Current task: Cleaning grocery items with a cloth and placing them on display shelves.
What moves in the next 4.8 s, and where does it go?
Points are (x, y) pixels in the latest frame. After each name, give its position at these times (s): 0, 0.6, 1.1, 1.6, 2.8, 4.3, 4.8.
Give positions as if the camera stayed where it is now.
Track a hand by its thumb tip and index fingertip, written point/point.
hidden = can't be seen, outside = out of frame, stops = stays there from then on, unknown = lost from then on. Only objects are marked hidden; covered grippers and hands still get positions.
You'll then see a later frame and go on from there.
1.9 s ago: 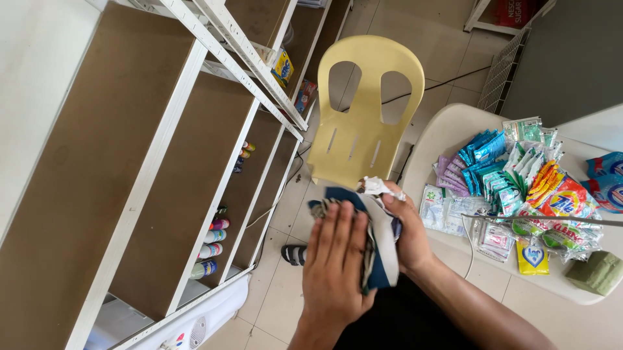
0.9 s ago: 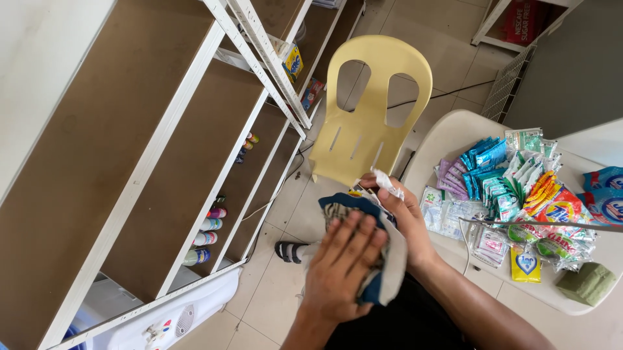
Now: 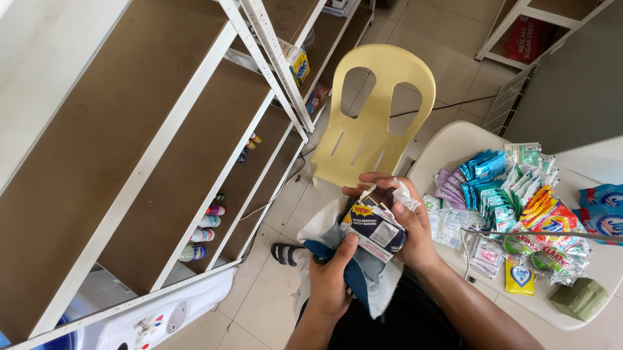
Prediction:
blue and white striped cleaning cloth: (355, 270) (335, 266) (355, 228) (367, 238) (344, 282) (191, 228) (162, 230)
torn paper pack of matchboxes: (376, 226) (353, 214) (382, 194) (382, 193) (359, 250) (241, 192) (214, 202)
left hand: (351, 241)/(351, 222) (359, 250)/(330, 224) (384, 263)/(366, 209) (382, 271)/(370, 215) (338, 278)/(336, 241) (231, 255)/(216, 211) (193, 250)/(180, 211)
right hand: (394, 208)/(377, 185) (345, 250)/(352, 190) (385, 198)/(364, 185) (395, 200)/(371, 184) (382, 246)/(345, 221) (249, 186)/(238, 186) (217, 191)/(208, 190)

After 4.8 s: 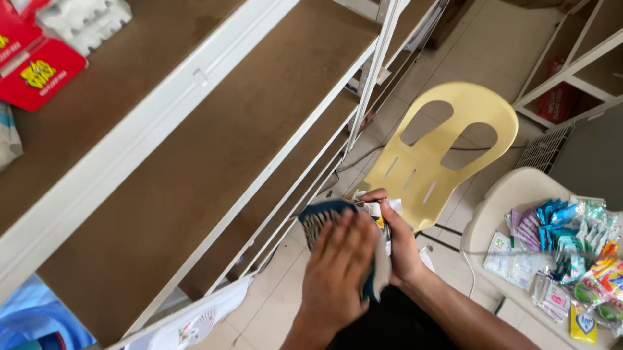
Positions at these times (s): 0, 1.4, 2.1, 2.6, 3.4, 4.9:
blue and white striped cleaning cloth: (343, 238) (323, 221) (326, 228) (321, 226) (325, 279) (326, 232)
torn paper pack of matchboxes: (375, 214) (352, 208) (351, 211) (355, 200) (326, 233) (364, 196)
left hand: (378, 264)/(373, 221) (345, 248)/(343, 209) (359, 256)/(350, 216) (376, 259)/(362, 215) (319, 257)/(303, 213) (357, 264)/(348, 219)
right hand: (382, 204)/(366, 201) (366, 195)/(339, 201) (364, 201)/(336, 213) (366, 202)/(338, 210) (337, 264)/(344, 220) (359, 199)/(354, 188)

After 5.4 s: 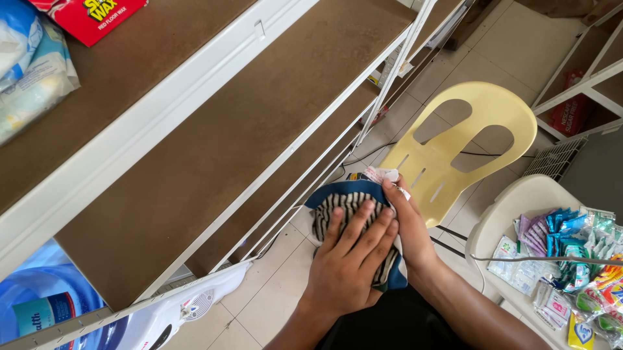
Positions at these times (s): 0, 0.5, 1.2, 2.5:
blue and white striped cleaning cloth: (354, 224) (314, 230) (366, 235) hidden
torn paper pack of matchboxes: (382, 179) (367, 216) (370, 190) outside
left hand: (391, 273)/(398, 223) (326, 261)/(330, 221) (393, 277)/(389, 230) unknown
right hand: (390, 186)/(372, 180) (384, 198)/(362, 199) (389, 187)/(357, 202) outside

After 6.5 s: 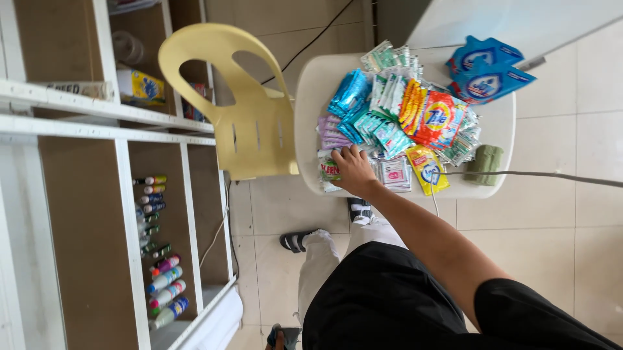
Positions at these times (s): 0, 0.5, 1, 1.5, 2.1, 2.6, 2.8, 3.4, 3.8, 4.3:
blue and white striped cleaning cloth: hidden hidden (280, 318) (273, 295) (176, 311) (137, 322) (113, 337) (86, 312) (86, 288) (75, 285)
pink-labelled pack of cotton buds: (393, 174) (393, 174) (393, 174) (395, 167) (240, 254) (200, 282) (192, 289) (173, 281) (177, 256) (175, 250)
green Kleenol scouring pad packets: (333, 169) (349, 154) stops
right hand: (334, 183)/(335, 158) (376, 173)/(382, 159) (398, 176)/(412, 155) (399, 170)/(399, 160) (225, 281)/(211, 250) (186, 315)/(174, 293) (170, 319)/(154, 284) (160, 313)/(124, 288) (166, 278)/(128, 262) (160, 267)/(126, 251)

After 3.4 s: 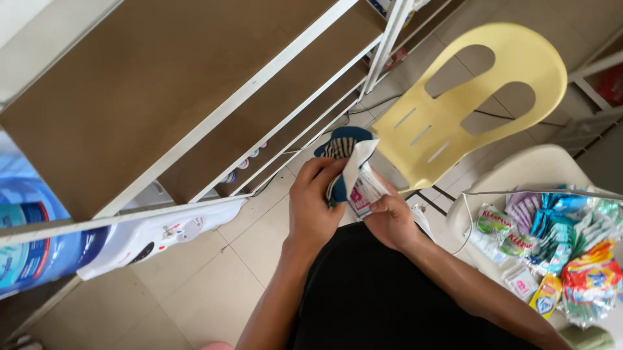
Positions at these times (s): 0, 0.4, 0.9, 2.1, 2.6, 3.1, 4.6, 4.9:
blue and white striped cleaning cloth: (347, 158) (377, 147) (366, 134) (364, 137) (363, 132) (364, 140) (388, 145) (378, 140)
pink-labelled pack of cotton buds: (366, 192) (391, 180) (384, 172) (386, 168) (382, 173) (387, 172) (405, 163) (395, 167)
left hand: (340, 189)/(345, 165) (382, 172)/(379, 152) (370, 152)/(361, 140) (366, 155)/(361, 143) (369, 156)/(362, 138) (366, 166)/(360, 147) (390, 184)/(390, 149) (381, 184)/(378, 148)
right hand: (377, 215)/(358, 165) (413, 199)/(384, 153) (409, 185)/(377, 141) (416, 179)/(379, 134) (409, 181)/(370, 147) (418, 175)/(377, 142) (442, 123)/(372, 136) (440, 122)/(372, 136)

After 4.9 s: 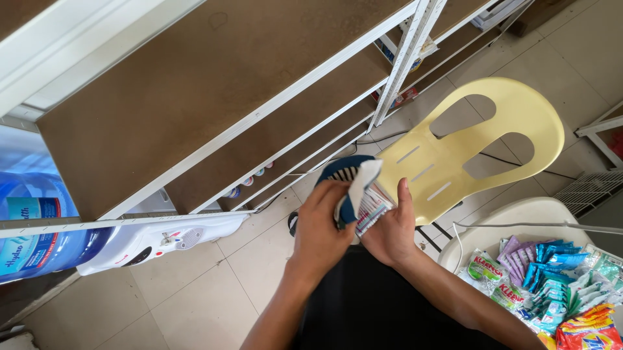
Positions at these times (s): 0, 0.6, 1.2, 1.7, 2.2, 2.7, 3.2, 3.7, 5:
blue and white striped cleaning cloth: (354, 182) (378, 208) (331, 182) (309, 189) (320, 210) (336, 175) (334, 184) (339, 174) (346, 178)
pink-labelled pack of cotton buds: (373, 207) (344, 180) (358, 212) (353, 207) (350, 219) (362, 203) (362, 204) (363, 208) (371, 204)
left hand: (355, 222)/(353, 189) (371, 242)/(384, 210) (327, 200)/(329, 172) (327, 198)/(315, 184) (337, 188)/(317, 190) (340, 206)/(337, 180) (333, 211)/(334, 187) (340, 204)/(342, 175) (342, 211)/(351, 177)
right hand: (411, 172)/(349, 177) (409, 186)/(362, 188) (361, 225)/(344, 178) (363, 213)/(353, 167) (347, 224)/(330, 199) (361, 215)/(348, 181) (364, 214)/(355, 187) (365, 220)/(359, 197) (377, 214)/(362, 187)

